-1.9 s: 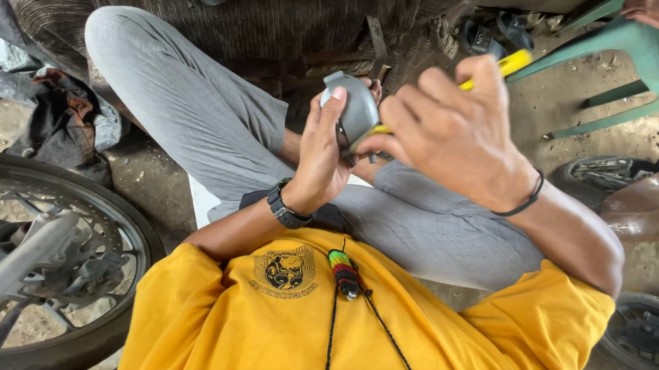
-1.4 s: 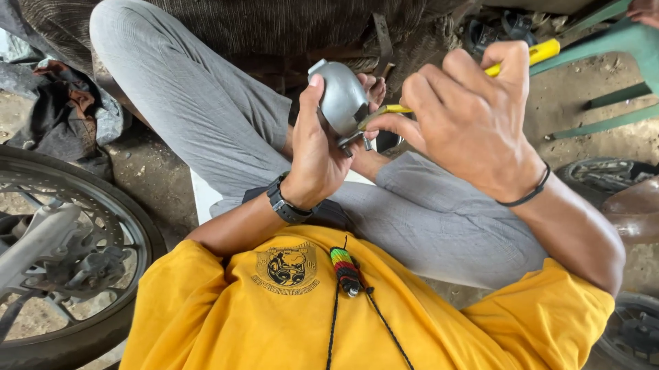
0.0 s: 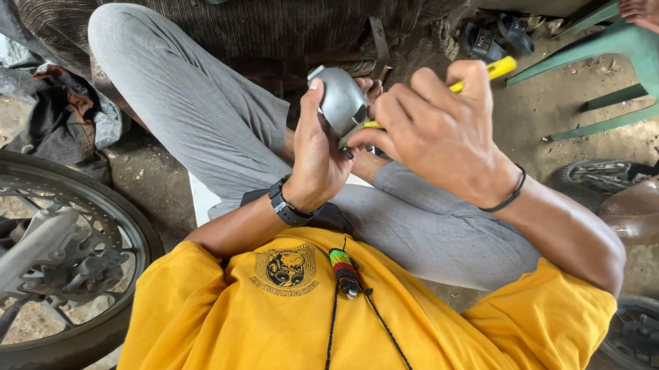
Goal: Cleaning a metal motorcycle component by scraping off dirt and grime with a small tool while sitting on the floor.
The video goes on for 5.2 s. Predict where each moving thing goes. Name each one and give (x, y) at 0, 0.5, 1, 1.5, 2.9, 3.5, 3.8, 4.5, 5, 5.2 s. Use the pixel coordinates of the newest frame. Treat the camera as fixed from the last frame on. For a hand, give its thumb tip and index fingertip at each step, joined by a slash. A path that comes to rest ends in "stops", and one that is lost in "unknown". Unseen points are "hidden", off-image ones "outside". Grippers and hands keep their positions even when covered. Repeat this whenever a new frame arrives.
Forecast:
rounded grey metal motorcycle part: (341, 105) (348, 106) (368, 124) (361, 126) (358, 147) (360, 154) (363, 153) (358, 159) stops
yellow utility knife: (430, 100) (433, 106) (446, 97) (446, 108) (459, 94) (431, 132) (438, 125) (459, 106) (460, 101) (456, 99)
left hand: (314, 84)/(359, 82) (326, 90)/(357, 82) (350, 107)/(369, 100) (338, 104)/(359, 95) (347, 111)/(385, 128) (355, 120)/(384, 91) (355, 121)/(385, 134) (348, 121)/(386, 144) (345, 114)/(382, 143) (347, 116)/(385, 138)
right hand: (340, 127)/(393, 113) (345, 133)/(398, 124) (359, 143)/(404, 115) (366, 151)/(410, 126) (379, 149)/(421, 114) (368, 176)/(402, 146) (372, 169)/(403, 141) (382, 156)/(431, 124) (389, 140)/(434, 111) (377, 159)/(420, 124)

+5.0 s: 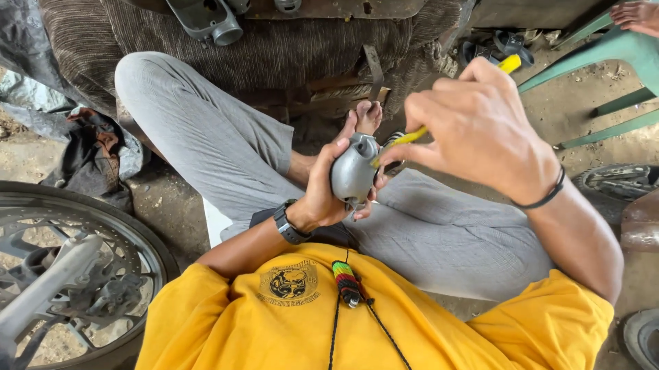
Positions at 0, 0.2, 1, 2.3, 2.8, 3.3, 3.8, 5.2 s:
rounded grey metal motorcycle part: (354, 172) (355, 171) (353, 175) (365, 188) (355, 172) (348, 172) (346, 168) (343, 165)
yellow utility knife: (445, 115) (442, 113) (440, 116) (449, 116) (424, 152) (418, 151) (425, 149) (432, 149)
left hand: (341, 134)/(379, 158) (343, 136)/(382, 153) (339, 140)/(378, 152) (355, 157)/(382, 155) (342, 140)/(382, 141) (335, 142)/(361, 109) (330, 138)/(369, 144) (325, 131)/(365, 144)
right hand: (381, 157)/(422, 126) (371, 175)/(409, 139) (376, 167)/(411, 131) (384, 158)/(425, 133) (363, 189)/(385, 161) (356, 196)/(391, 167) (376, 165)/(382, 165) (387, 156)/(402, 154)

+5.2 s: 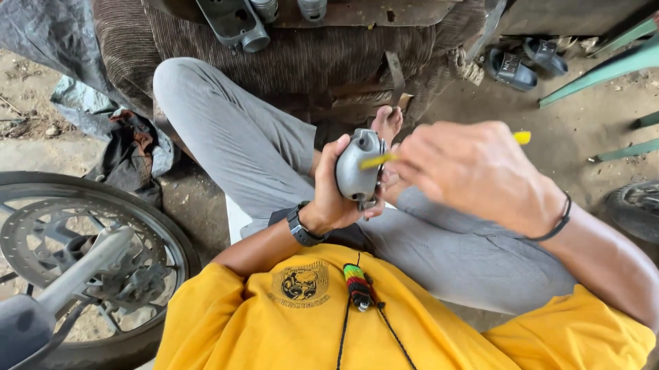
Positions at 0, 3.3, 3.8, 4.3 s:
yellow utility knife: (445, 150) hidden hidden (634, 138)

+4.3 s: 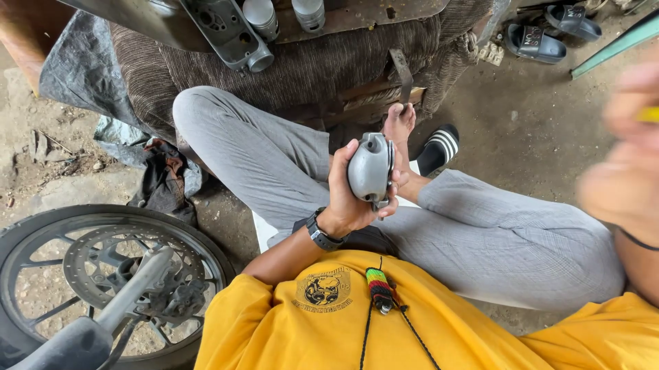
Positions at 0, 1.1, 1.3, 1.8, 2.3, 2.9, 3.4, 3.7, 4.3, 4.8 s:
rounded grey metal motorcycle part: (371, 170) (341, 148) (346, 144) (364, 167) (374, 173) (381, 179) (374, 183) (377, 183) (382, 178) (384, 184)
yellow utility knife: (649, 114) (402, 142) (410, 146) (432, 181) (447, 157) (468, 125) (465, 111) (451, 140) (450, 138) (447, 151)
left hand: (350, 142)/(394, 154) (314, 124)/(357, 125) (319, 119)/(362, 118) (343, 139)/(389, 139) (355, 145)/(397, 157) (360, 147)/(407, 157) (353, 151)/(399, 174) (359, 152)/(401, 154) (363, 149)/(408, 157) (370, 154)/(405, 168)
right hand: (612, 142)/(619, 81) (371, 169)/(367, 159) (378, 154)/(371, 151) (393, 192)/(394, 187) (393, 189)/(409, 186) (410, 169)/(437, 156) (407, 159)/(434, 146) (388, 186)/(419, 167) (390, 194)/(421, 165) (396, 204)/(420, 174)

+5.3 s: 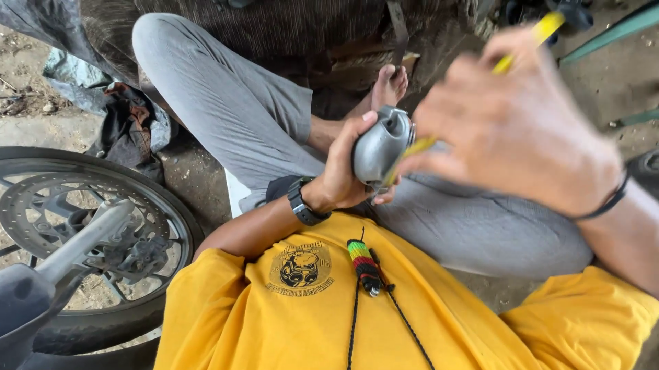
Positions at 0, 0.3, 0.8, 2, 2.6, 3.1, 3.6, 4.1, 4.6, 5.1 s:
rounded grey metal motorcycle part: (381, 147) (379, 148) (378, 149) (393, 148) (382, 141) (385, 146) (383, 146) (372, 139) stops
yellow utility knife: (472, 100) (461, 110) (479, 83) (471, 87) (482, 78) (482, 76) (479, 87) (464, 112) (466, 113) (475, 105)
left hand: (367, 115)/(408, 128) (367, 115)/(405, 135) (362, 115)/(402, 137) (386, 122)/(409, 107) (367, 116)/(383, 113) (374, 120)/(391, 119) (370, 120)/(390, 117) (353, 113)/(377, 116) (349, 114)/(370, 112) (355, 114)/(382, 76)
right hand: (392, 155)/(432, 130) (387, 166)/(420, 134) (397, 146)/(435, 116) (394, 136)/(437, 114) (399, 134)/(440, 105) (399, 130)/(446, 104) (390, 134)/(436, 110) (408, 123)/(417, 122) (400, 130)/(430, 125) (406, 138)/(421, 135)

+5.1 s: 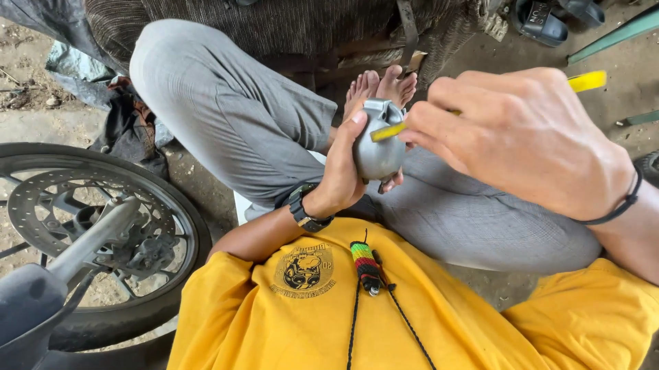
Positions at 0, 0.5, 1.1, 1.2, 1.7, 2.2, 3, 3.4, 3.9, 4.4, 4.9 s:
rounded grey metal motorcycle part: (379, 141) (371, 145) (366, 135) (362, 130) (361, 141) (205, 148) (22, 118) (283, 60) (266, 110) (264, 113) (268, 118)
yellow utility knife: (488, 107) (470, 102) (444, 137) (456, 119) (467, 120) (451, 42) (388, 179) (353, 146) (340, 144) (348, 139) (360, 138)
left hand: (363, 112)/(391, 74) (351, 118)/(378, 113) (343, 111)/(374, 108) (338, 106)/(371, 95) (335, 110)/(384, 77) (159, 139)/(230, 97) outside/(38, 71) (265, 31)/(302, 45) (252, 82)/(288, 104) (249, 87)/(281, 116) (265, 96)/(267, 82)
right hand: (415, 139)/(431, 137) (402, 141)/(408, 125) (387, 168)/(400, 161) (396, 136)/(410, 131) (405, 145)/(423, 135) (445, 58)/(434, 40) (396, 177)/(389, 181) (363, 144)/(359, 146) (346, 140)/(350, 143) (355, 136)/(360, 140) (362, 133)/(366, 140)

